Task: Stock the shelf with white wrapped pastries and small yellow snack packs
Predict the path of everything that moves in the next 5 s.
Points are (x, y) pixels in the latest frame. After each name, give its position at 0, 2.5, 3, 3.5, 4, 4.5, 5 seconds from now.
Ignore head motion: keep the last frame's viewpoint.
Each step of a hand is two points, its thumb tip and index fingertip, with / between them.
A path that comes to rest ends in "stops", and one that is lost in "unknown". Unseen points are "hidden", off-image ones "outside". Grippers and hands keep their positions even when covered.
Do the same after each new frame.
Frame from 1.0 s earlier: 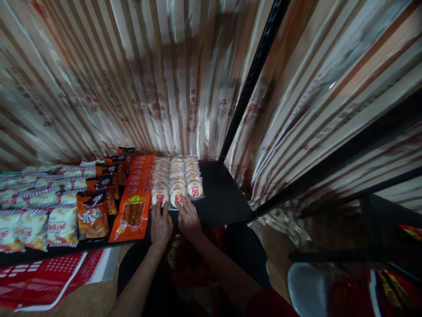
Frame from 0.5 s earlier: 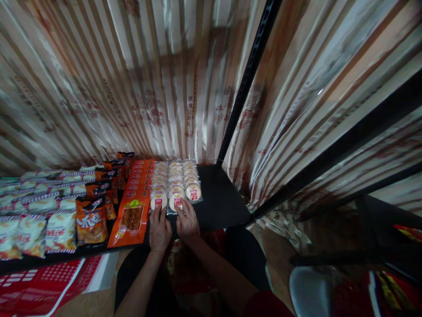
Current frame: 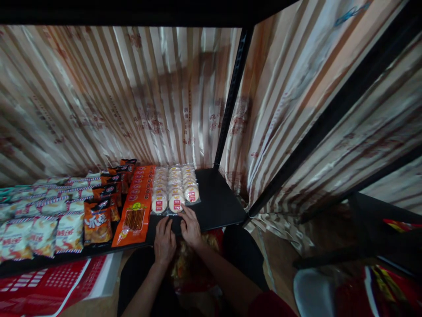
white wrapped round pastry with red label: hidden (189, 269) (189, 266) (190, 263) (189, 258) (193, 240) (195, 223)
left hand: (169, 231)/(173, 220) (186, 264)/(183, 264) (185, 262)/(181, 266) unknown
right hand: (185, 222)/(177, 214) (195, 261)/(193, 262) (195, 266)/(191, 261) (197, 261)/(191, 256) (198, 257)/(194, 245) (201, 240)/(201, 230) (204, 228)/(203, 218)

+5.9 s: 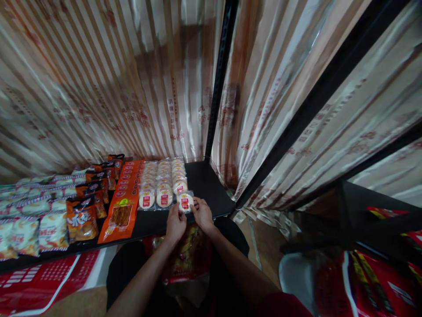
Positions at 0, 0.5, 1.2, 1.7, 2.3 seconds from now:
white wrapped round pastry with red label: (185, 203) (183, 198) (182, 195) stops
right hand: (193, 206)/(192, 200) (191, 200)/(190, 195) (190, 198)/(189, 189) stops

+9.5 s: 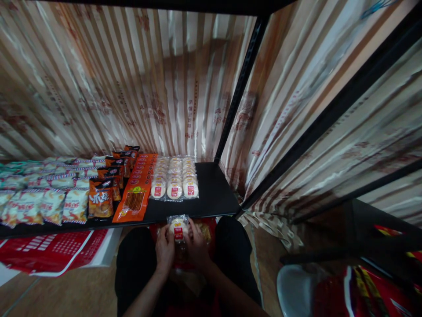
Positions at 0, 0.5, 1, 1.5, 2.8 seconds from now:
white wrapped round pastry with red label: (178, 232) (174, 222) (182, 210) (189, 201) (191, 197)
left hand: (169, 231)/(171, 227) (166, 224)/(166, 219) (173, 216)/(174, 207) (183, 210)/(184, 200) (185, 209)/(187, 199)
right hand: (187, 232)/(187, 219) (182, 224)/(180, 215) (189, 212)/(189, 205) (196, 204)/(195, 197) (197, 200)/(197, 193)

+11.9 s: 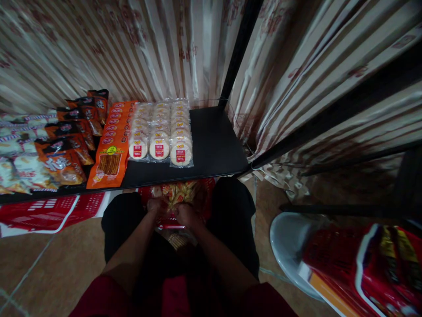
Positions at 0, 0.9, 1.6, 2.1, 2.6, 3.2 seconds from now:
white wrapped round pastry with red label: hidden hidden (176, 204) (172, 204) (164, 205) (168, 202)
right hand: (177, 213)/(175, 214) (180, 206)/(176, 207) (181, 200)/(184, 198) (177, 201)/(179, 197) (172, 206)/(176, 200) (173, 200)/(176, 197)

